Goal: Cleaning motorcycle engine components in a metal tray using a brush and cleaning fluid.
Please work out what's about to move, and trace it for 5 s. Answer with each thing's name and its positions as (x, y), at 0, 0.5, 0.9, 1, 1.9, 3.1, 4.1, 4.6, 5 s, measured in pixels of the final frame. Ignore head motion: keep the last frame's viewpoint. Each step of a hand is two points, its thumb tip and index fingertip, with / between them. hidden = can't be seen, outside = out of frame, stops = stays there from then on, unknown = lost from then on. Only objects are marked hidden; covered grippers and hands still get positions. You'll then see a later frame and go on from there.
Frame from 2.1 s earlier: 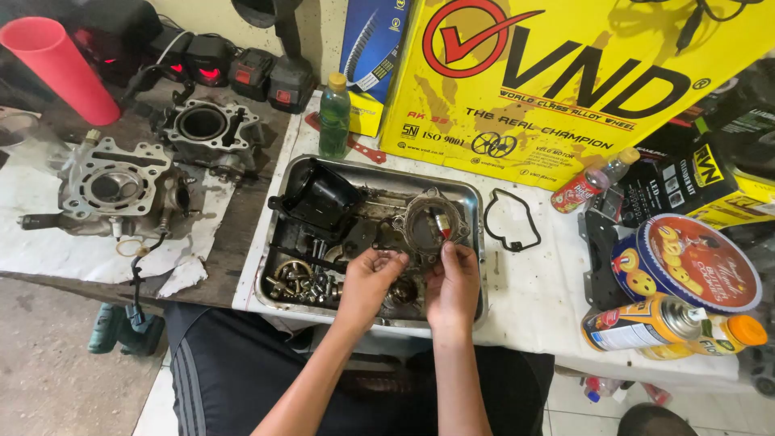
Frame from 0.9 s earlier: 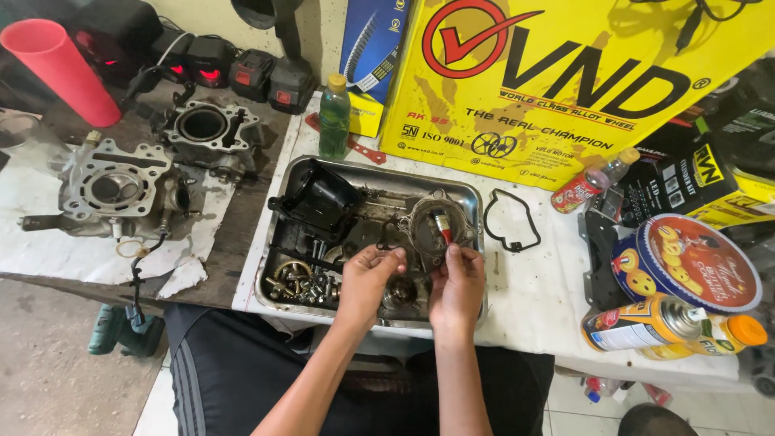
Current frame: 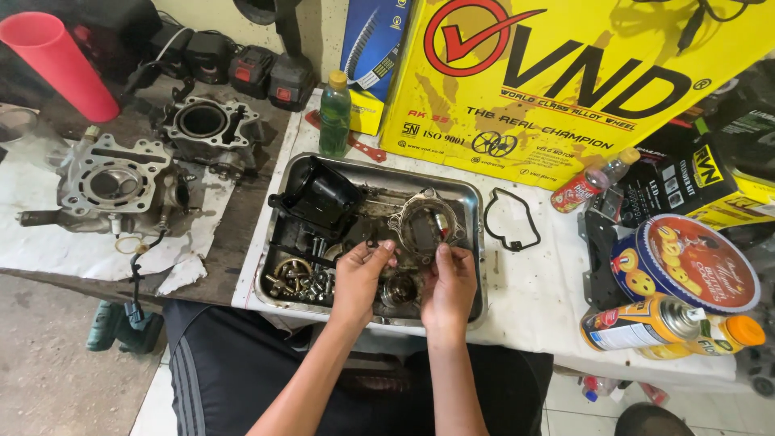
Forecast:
round metal engine cover: (426, 225) (424, 225) (438, 224) (441, 224) (454, 223) (399, 211) (396, 231) (387, 232) (387, 232)
flat dark abrasive strip: (421, 234) (420, 232) (425, 243) (426, 245) (428, 252) (430, 258) (430, 238) (421, 232) (413, 222)
left hand: (391, 243)/(391, 245) (397, 247)/(397, 251) (411, 265)/(412, 263) (413, 267)/(413, 266) (411, 273)/(413, 273) (377, 224)/(377, 225) (381, 245)/(370, 256) (397, 255)/(388, 214) (400, 256)/(383, 213)
right hand: (442, 243)/(449, 254) (438, 243)/(445, 254) (455, 244)/(460, 253) (457, 243)/(463, 253) (470, 244)/(474, 256) (445, 235)/(450, 222) (430, 277)/(442, 258) (426, 283)/(430, 253) (420, 264)/(422, 247)

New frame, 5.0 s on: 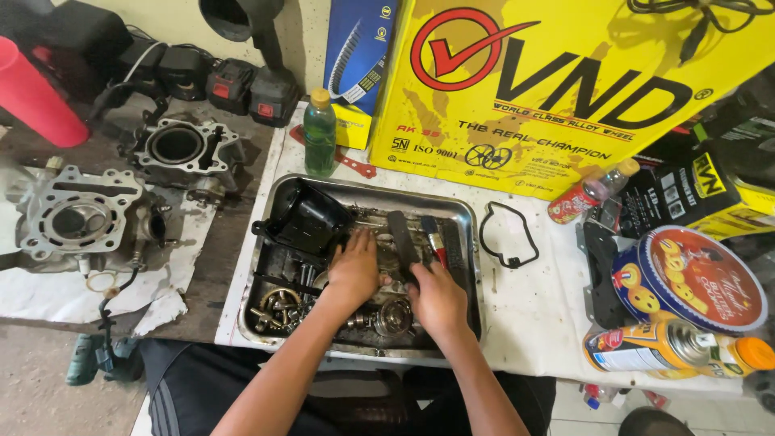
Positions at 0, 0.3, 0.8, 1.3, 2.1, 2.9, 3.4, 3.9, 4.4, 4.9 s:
left hand: (390, 280)/(371, 234) (390, 275)/(369, 231) (392, 277)/(371, 234) (392, 279)/(372, 236) (375, 263)/(375, 236) (393, 280)/(366, 236) (393, 283)/(373, 235) (391, 286)/(384, 233) (374, 273)/(372, 249) (361, 281)/(373, 245)
right hand: (411, 289)/(413, 270) (413, 292)/(417, 277) (415, 289)/(418, 274) (415, 281)/(416, 268) (415, 294)/(418, 277) (419, 300)/(421, 279) (423, 293)/(413, 257) (422, 283)/(414, 253) (423, 297)/(419, 261) (424, 304)/(418, 277)

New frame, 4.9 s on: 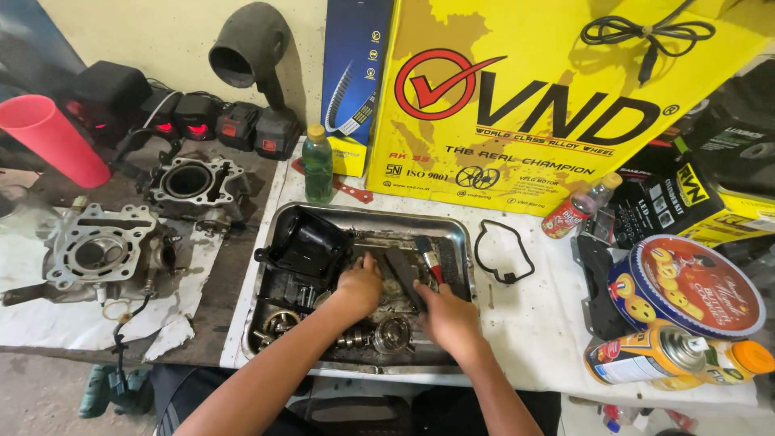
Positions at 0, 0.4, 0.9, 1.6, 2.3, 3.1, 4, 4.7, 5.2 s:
left hand: (362, 301)/(372, 266) (372, 289)/(370, 272) (380, 287)/(371, 263) (384, 302)/(373, 261) (382, 287)/(381, 276) (393, 313)/(383, 281) (379, 304)/(365, 258) (361, 282)/(371, 250) (361, 283)/(374, 252)
right hand: (423, 318)/(416, 293) (420, 316)/(417, 284) (428, 318)/(418, 287) (415, 303)/(413, 274) (422, 313)/(418, 284) (426, 321)/(421, 298) (420, 306)/(413, 280) (420, 312)/(418, 282) (419, 314)/(414, 285)

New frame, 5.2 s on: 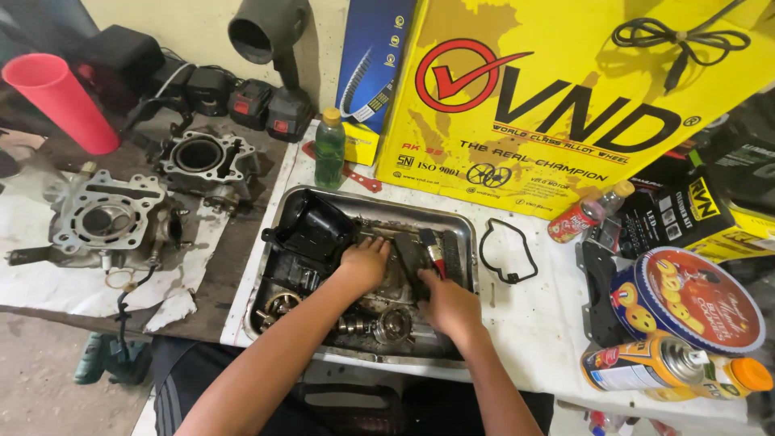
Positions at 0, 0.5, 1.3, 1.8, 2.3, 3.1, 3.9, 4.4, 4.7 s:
flat dark abrasive strip: (411, 260) (412, 261) (407, 250) (402, 250) (403, 258) (430, 268) (424, 279) (416, 275) (414, 264)
left hand: (369, 272)/(384, 242) (403, 290)/(384, 233) (370, 275)/(379, 247) (370, 275)/(384, 251) (368, 277)/(379, 253) (376, 285)/(380, 273) (367, 282)/(363, 268) (379, 293)/(367, 256) (381, 293)/(374, 255)
right hand: (425, 307)/(423, 278) (424, 306)/(422, 277) (418, 293)/(415, 264) (415, 294)/(412, 266) (418, 304)/(413, 276) (425, 312)/(437, 283) (419, 320)/(432, 297) (421, 314)/(431, 289) (418, 305)/(430, 278)

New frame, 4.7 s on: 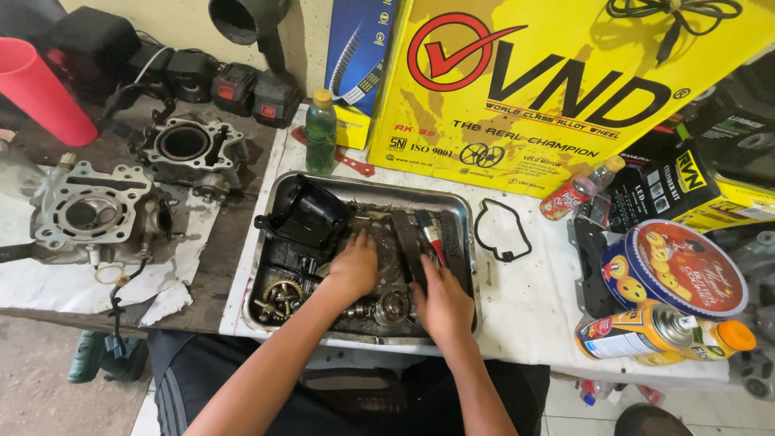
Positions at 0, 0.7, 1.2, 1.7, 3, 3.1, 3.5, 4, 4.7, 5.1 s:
flat dark abrasive strip: (408, 247) (405, 243) (403, 244) (390, 227) (403, 233) (406, 242) (400, 244) (402, 245) (394, 230) (383, 226)
left hand: (377, 277)/(367, 240) (386, 277)/(371, 233) (389, 265)/(371, 229) (389, 266)/(369, 231) (392, 268)/(372, 232) (390, 267)/(371, 232) (394, 264)/(369, 231) (393, 264)/(368, 232) (393, 266)/(369, 230) (391, 274)/(366, 241)
right hand: (414, 288)/(425, 260) (414, 292)/(418, 260) (416, 292)/(417, 264) (402, 275)/(403, 253) (423, 281)/(419, 258) (429, 293)/(421, 273) (422, 291)/(418, 274) (424, 292)/(417, 272) (416, 278)/(410, 255) (405, 266)/(396, 246)

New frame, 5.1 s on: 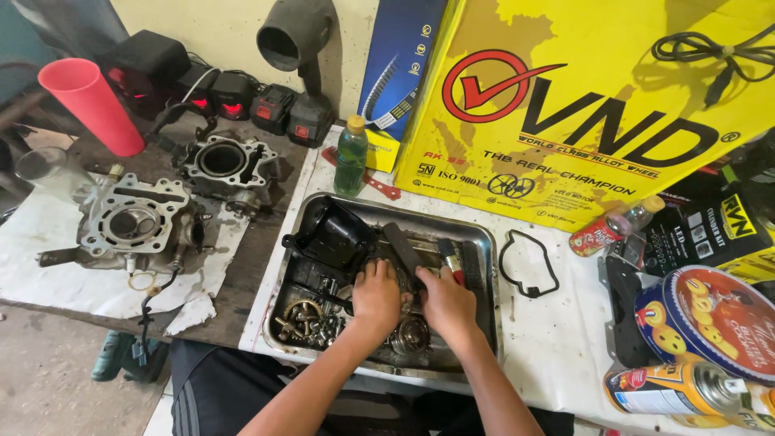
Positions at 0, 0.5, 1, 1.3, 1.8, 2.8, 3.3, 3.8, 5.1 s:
flat dark abrasive strip: (403, 252) (405, 252) (397, 256) (401, 263) (409, 264) (419, 263) (412, 271) (416, 279) (408, 263)
left hand: (408, 301)/(385, 265) (408, 302)/(387, 271) (400, 303)/(381, 271) (399, 302)/(381, 270) (400, 294)/(379, 268) (397, 291)/(381, 269) (400, 289)/(378, 268) (392, 301)/(379, 267) (396, 301)/(375, 266)
right hand: (423, 295)/(415, 273) (424, 294)/(417, 275) (419, 298)/(412, 279) (427, 314)/(420, 294) (428, 314)/(423, 289) (441, 313)/(433, 285) (438, 321)/(431, 294) (438, 332)/(434, 312) (427, 309)/(423, 290)

